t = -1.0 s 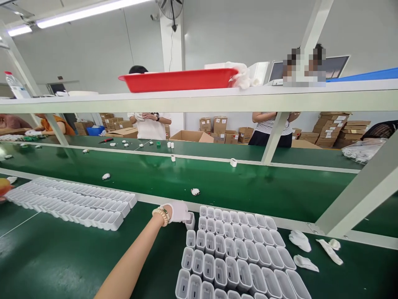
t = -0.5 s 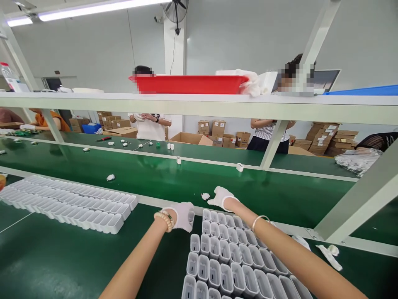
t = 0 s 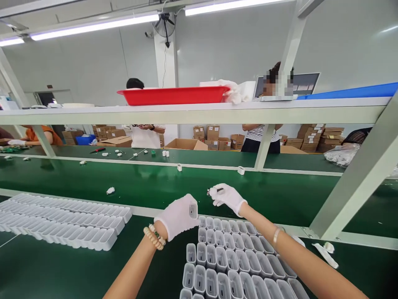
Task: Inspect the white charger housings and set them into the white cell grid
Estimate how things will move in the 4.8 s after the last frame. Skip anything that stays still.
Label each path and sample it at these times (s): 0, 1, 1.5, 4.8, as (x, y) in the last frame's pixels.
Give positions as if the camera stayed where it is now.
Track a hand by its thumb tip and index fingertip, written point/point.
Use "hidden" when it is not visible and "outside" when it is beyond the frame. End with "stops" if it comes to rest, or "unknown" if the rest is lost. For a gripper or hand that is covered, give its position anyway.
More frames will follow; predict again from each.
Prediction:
white charger housing: (193, 210) (213, 238) (212, 238) hidden
white charger circuit module: (213, 193) (237, 242) hidden hidden
white charger housing: (191, 252) hidden hidden (176, 187)
left hand: (196, 223)/(196, 211) (198, 240)/(216, 230) (209, 242)/(217, 230) (175, 196)/(177, 172)
right hand: (207, 191)/(212, 190) (230, 255)/(224, 253) unknown

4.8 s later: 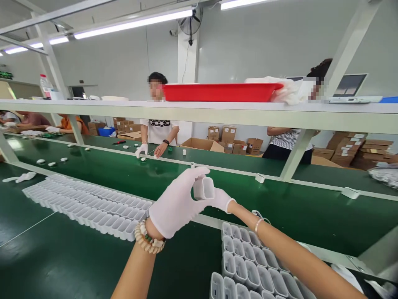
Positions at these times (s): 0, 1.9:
white charger housing: (204, 189) (253, 243)
left hand: (204, 199)/(209, 174) (243, 248)/(268, 235)
right hand: (200, 199)/(202, 195) (257, 261)/(249, 238)

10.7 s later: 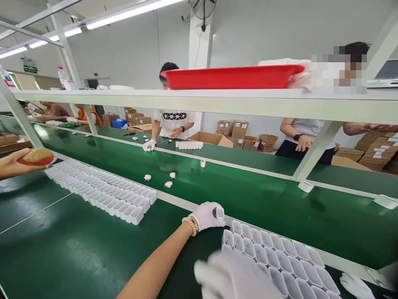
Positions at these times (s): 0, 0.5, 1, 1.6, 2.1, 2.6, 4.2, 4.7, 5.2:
white charger housing: (219, 213) hidden hidden (229, 226) (232, 230) (231, 229) (287, 214) stops
white charger circuit module: (169, 184) (176, 188) (249, 203) (271, 242) (262, 243) hidden hidden hidden hidden
white charger housing: (228, 239) (228, 239) (228, 239) hidden hidden hidden (216, 231) (215, 213) (241, 236)
white charger circuit module: (172, 174) (172, 174) (172, 174) (172, 174) (172, 174) (172, 174) (232, 196) (242, 208) (268, 238)

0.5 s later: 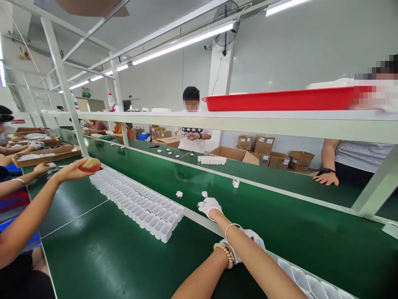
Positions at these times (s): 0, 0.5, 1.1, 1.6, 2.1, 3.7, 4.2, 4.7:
white charger housing: hidden hidden (269, 263) (275, 270) (273, 268) (356, 262) stops
white charger circuit module: (201, 205) (302, 239) outside outside hidden hidden hidden hidden
white charger housing: (273, 281) (273, 281) hidden hidden hidden (251, 267) (251, 243) (297, 283)
white charger circuit module: (204, 194) (204, 194) (204, 194) (204, 194) (204, 194) (265, 223) (285, 242) (339, 296)
right hand: (197, 202)/(200, 202) (294, 252)/(287, 231) outside/(315, 274) outside/(308, 273) unknown

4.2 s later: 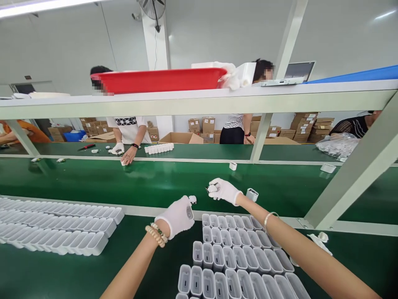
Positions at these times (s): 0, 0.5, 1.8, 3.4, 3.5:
white charger housing: (189, 213) (208, 228) (209, 230) (209, 199) (209, 199)
white charger circuit module: (213, 201) (228, 223) hidden hidden hidden
white charger housing: (198, 252) hidden hidden (192, 241) (195, 226)
white charger circuit module: (193, 199) (193, 199) (193, 199) (241, 192) (238, 191)
left hand: (188, 223)/(193, 211) (211, 238)/(214, 219) (208, 237)/(216, 219) (196, 247)/(189, 252) (201, 233)/(190, 237)

